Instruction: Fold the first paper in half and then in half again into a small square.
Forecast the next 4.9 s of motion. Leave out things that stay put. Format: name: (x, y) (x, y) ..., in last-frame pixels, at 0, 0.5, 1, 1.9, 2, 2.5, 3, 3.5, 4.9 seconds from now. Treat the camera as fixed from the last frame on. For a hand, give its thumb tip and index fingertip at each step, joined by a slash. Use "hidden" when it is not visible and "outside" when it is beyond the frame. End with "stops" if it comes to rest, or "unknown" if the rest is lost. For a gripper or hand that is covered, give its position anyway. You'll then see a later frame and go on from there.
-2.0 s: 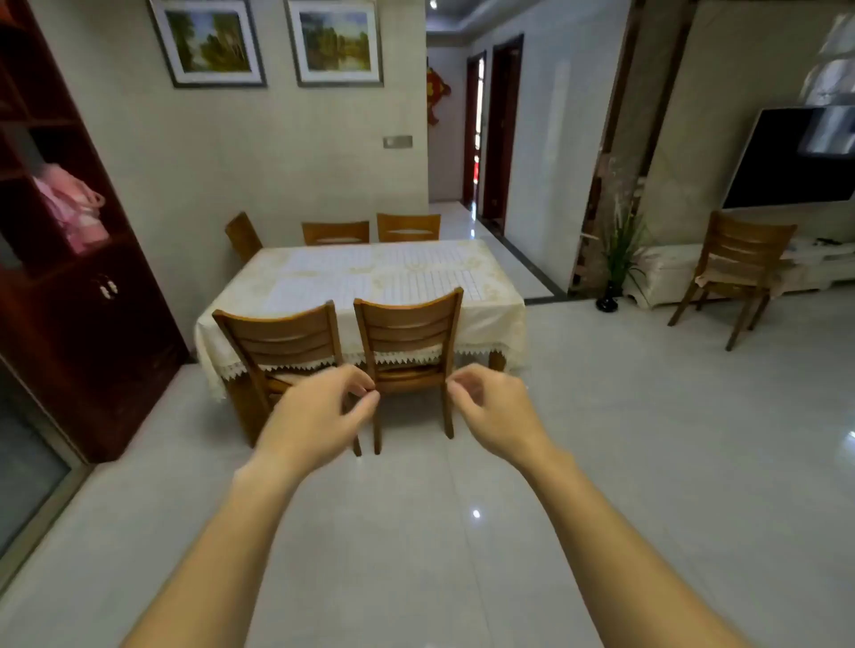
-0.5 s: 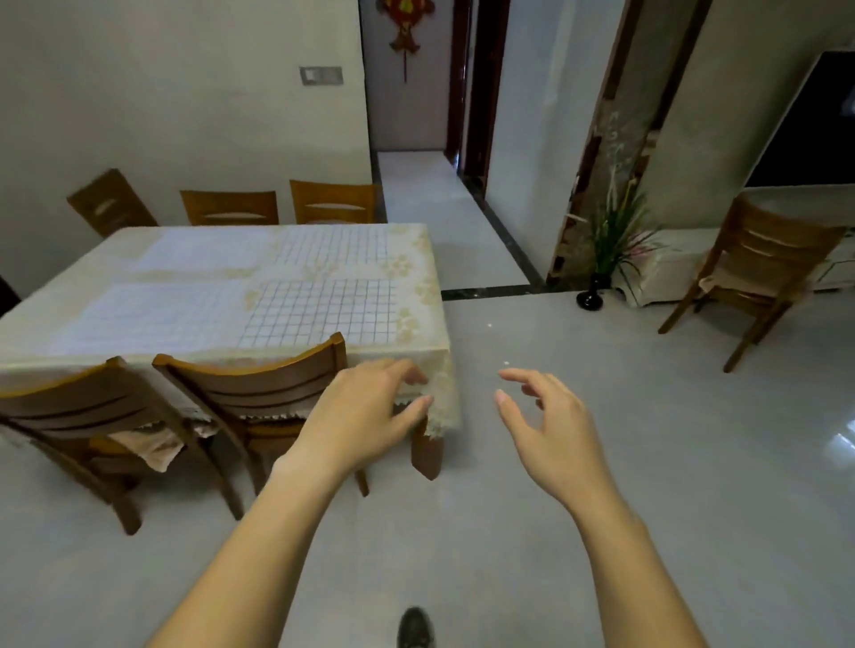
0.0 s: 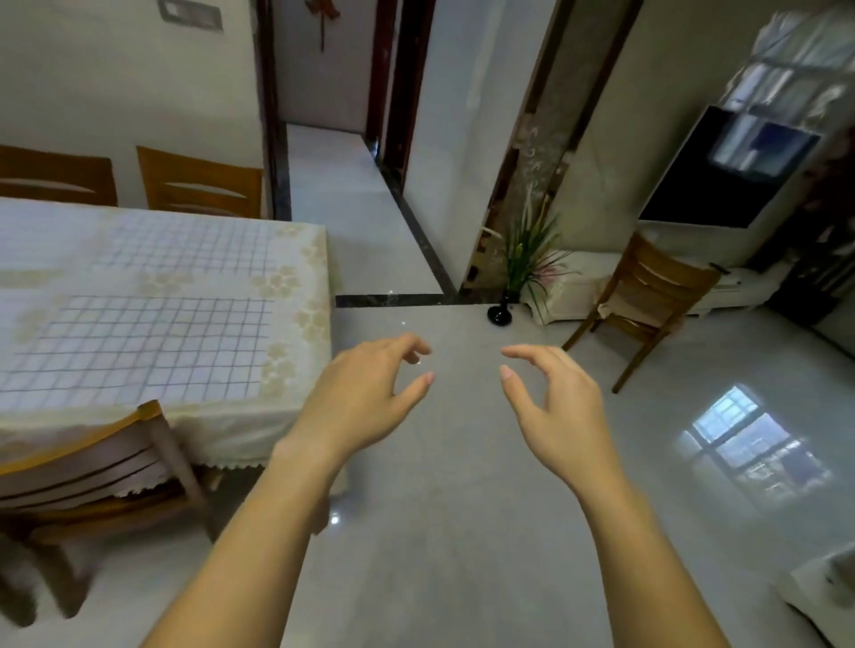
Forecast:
white grid-patterned paper sheet: (140, 350) (140, 350) (140, 350) (140, 350) (140, 350) (140, 350) (140, 350) (161, 354) (193, 348)
left hand: (435, 372)/(429, 350) (380, 262)/(371, 259) (376, 208)/(364, 210) (260, 176)/(243, 179) (256, 186)/(239, 190) (262, 232)/(242, 241) (196, 306)/(159, 316) (194, 348)/(158, 357) (192, 335)/(159, 349)
right hand: (504, 367)/(503, 348) (426, 251)/(421, 240) (406, 192)/(399, 185) (268, 159)/(256, 156) (259, 163)/(247, 161) (244, 210)/(228, 214) (193, 244)/(163, 235) (217, 331)/(189, 315) (201, 316)/(153, 305)

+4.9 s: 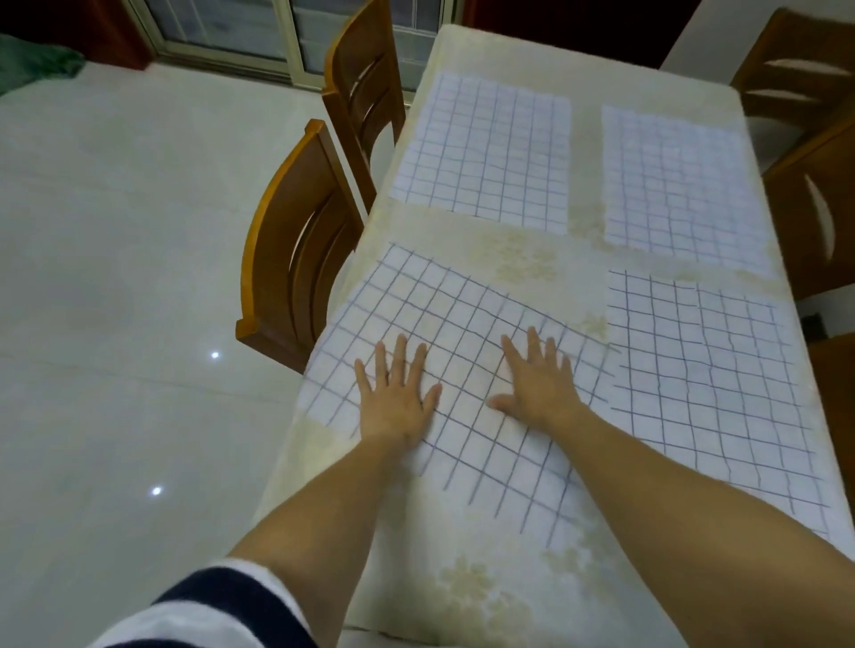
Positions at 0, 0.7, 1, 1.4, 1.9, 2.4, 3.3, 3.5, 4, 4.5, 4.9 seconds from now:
white grid-patterned paper sheet: (461, 387) (461, 383) (460, 383) (461, 385) (463, 388) (460, 381) (459, 383) (462, 387) (488, 403) stops
left hand: (434, 380)/(413, 341) (472, 376)/(468, 338) (474, 379)/(467, 338) (470, 335)/(464, 303) (416, 335)/(404, 299) (460, 404)/(450, 359) (476, 398)/(470, 345) (477, 402)/(471, 347) (480, 438)/(488, 342) stops
right hand: (487, 395)/(507, 334) (481, 386)/(498, 351) (495, 381)/(519, 345) (476, 331)/(490, 301) (500, 341)/(532, 311) (517, 424)/(552, 390) (596, 380)/(608, 406) (605, 397)/(602, 408) (641, 391)/(628, 398) (630, 391)/(650, 369) (649, 386)/(653, 365)

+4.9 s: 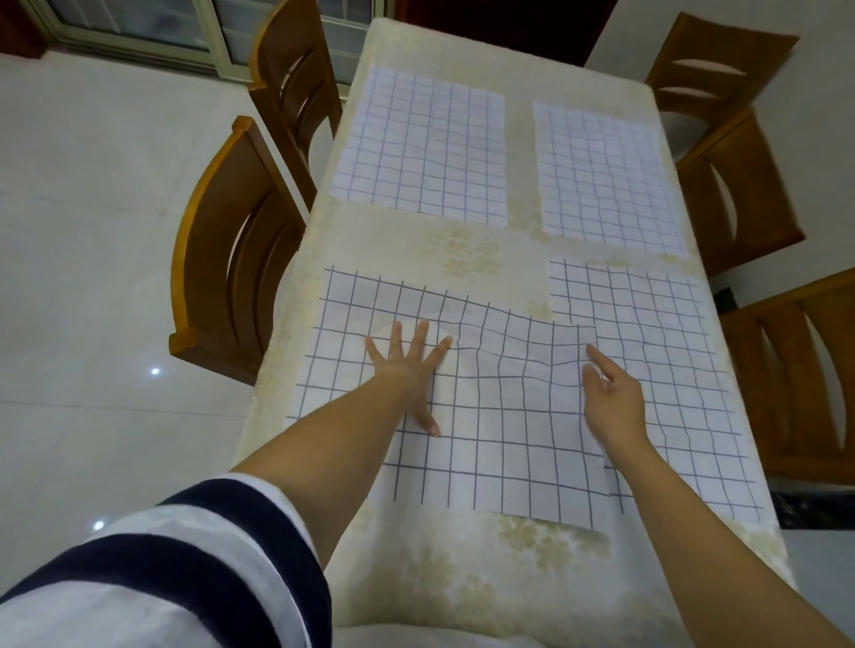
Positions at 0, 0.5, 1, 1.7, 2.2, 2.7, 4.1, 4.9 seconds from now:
white grid-patterned paper sheet: (445, 398) (447, 397) (447, 392) (406, 392) (380, 408) (374, 402) (369, 383) (363, 381)
left hand: (436, 435)/(442, 334) (437, 432)/(443, 333) (438, 415)/(445, 314) (389, 334)/(377, 296) (312, 355)/(305, 319) (309, 352)/(307, 322) (310, 358)/(314, 328) (307, 356)/(313, 325)
right hand: (587, 367)/(590, 347) (584, 353)/(570, 362) (575, 337)/(571, 321) (463, 298)/(470, 274) (373, 339)/(382, 301) (362, 391)/(372, 347) (417, 353)/(430, 325) (421, 418)/(436, 361)

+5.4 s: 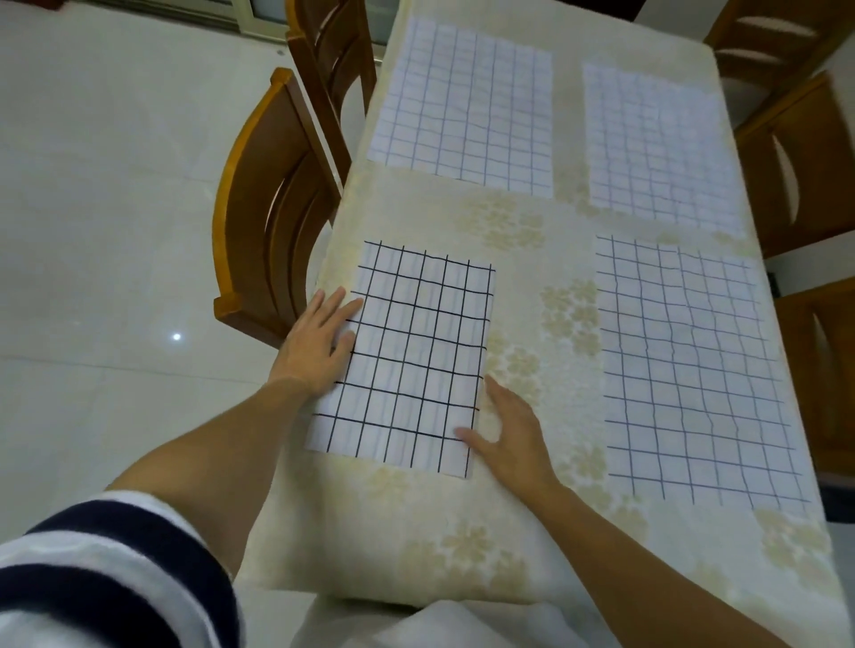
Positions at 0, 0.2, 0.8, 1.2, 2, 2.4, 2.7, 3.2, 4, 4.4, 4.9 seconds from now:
white grid-patterned paper sheet: (403, 354) (407, 355) (437, 383) (480, 397) (487, 384) (490, 383) (489, 385) (489, 384) (492, 383) (484, 375) (437, 374)
left hand: (351, 327)/(356, 296) (375, 328)/(372, 289) (494, 366)/(495, 362) (486, 313)/(474, 314) (476, 350)/(473, 312) (454, 347)/(440, 304) (491, 402)/(484, 329) (485, 418)/(480, 320) (490, 427)/(477, 318) (497, 415)/(475, 306) (395, 363)/(375, 306)
right hand: (457, 427)/(489, 377) (464, 388)/(477, 401) (495, 418)/(511, 426) (580, 369)/(592, 382) (482, 337)/(486, 305) (546, 350)/(564, 319) (535, 331)/(559, 318) (571, 350)/(601, 365) (593, 385)/(604, 411) (579, 357)/(582, 393) (511, 345)/(515, 378)

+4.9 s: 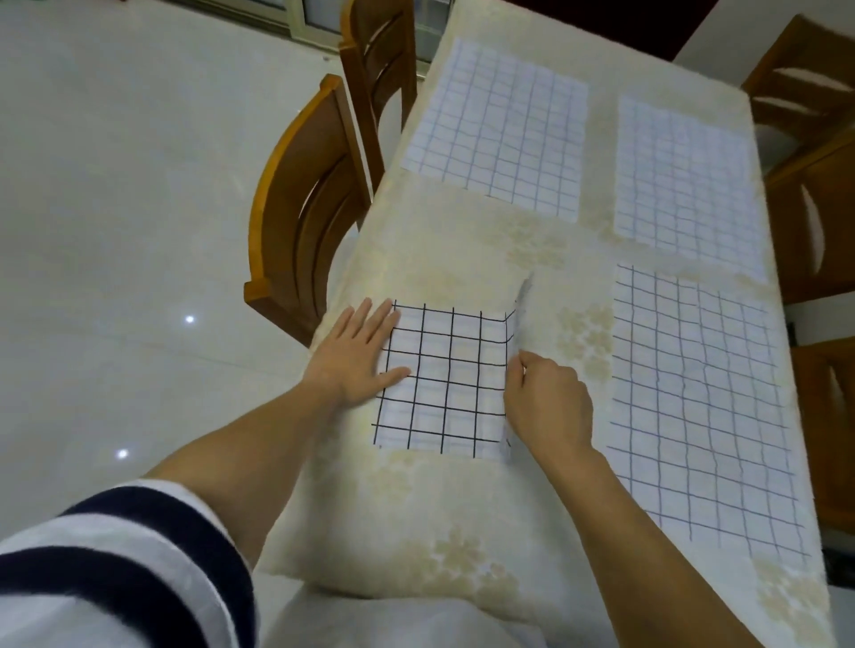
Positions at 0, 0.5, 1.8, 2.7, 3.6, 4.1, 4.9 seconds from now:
white grid-patterned paper sheet: (448, 379) (436, 374) (429, 376) (427, 376) (461, 431) (497, 421) (503, 413)
left hand: (408, 365)/(395, 307) (390, 342)/(384, 300) (391, 341)/(395, 305) (400, 350)/(399, 312) (498, 377)/(487, 372) (452, 343)/(440, 356) (498, 401)/(493, 348)
right hand: (524, 359)/(525, 392) (397, 350)/(405, 331) (480, 343)/(486, 311) (464, 474)/(478, 392) (513, 415)/(516, 424) (563, 381)/(566, 373) (531, 391)/(559, 361)

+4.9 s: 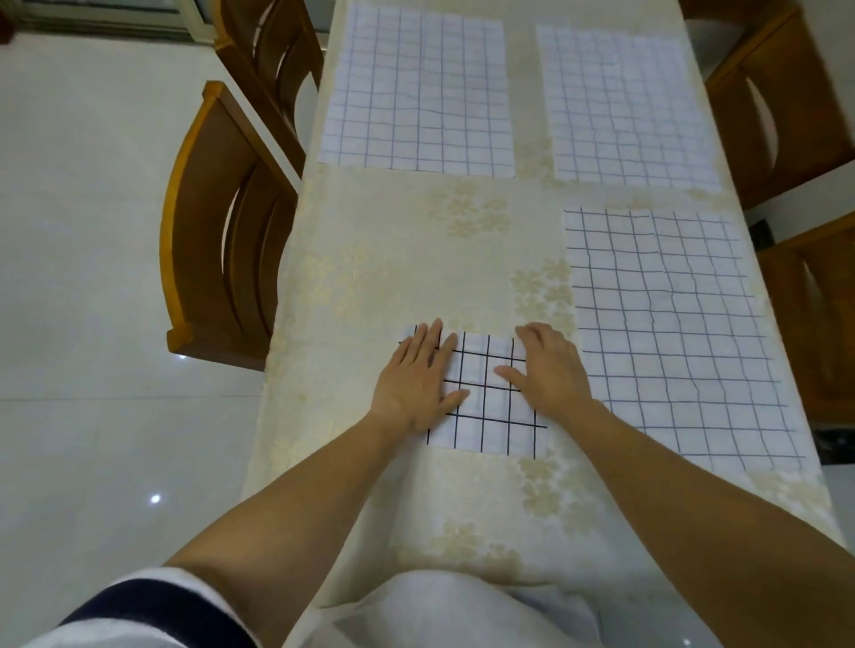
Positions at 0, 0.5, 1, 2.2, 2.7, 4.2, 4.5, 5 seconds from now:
white grid-patterned paper sheet: (474, 393) (480, 394) (485, 386) (469, 382) (441, 384) stops
left hand: (465, 383)/(450, 330) (463, 416)/(461, 329) (472, 434)/(464, 331) (481, 428)/(464, 323) (414, 366)/(405, 324) (415, 370)/(403, 321) (415, 369)/(406, 319) (414, 370)/(414, 325)
right hand: (498, 364)/(521, 326) (524, 355)/(535, 356) (535, 372)/(536, 374) (497, 364)/(492, 355) (415, 361)/(447, 332) (445, 381)/(463, 334) (459, 370)/(478, 334) (472, 404)/(473, 370)

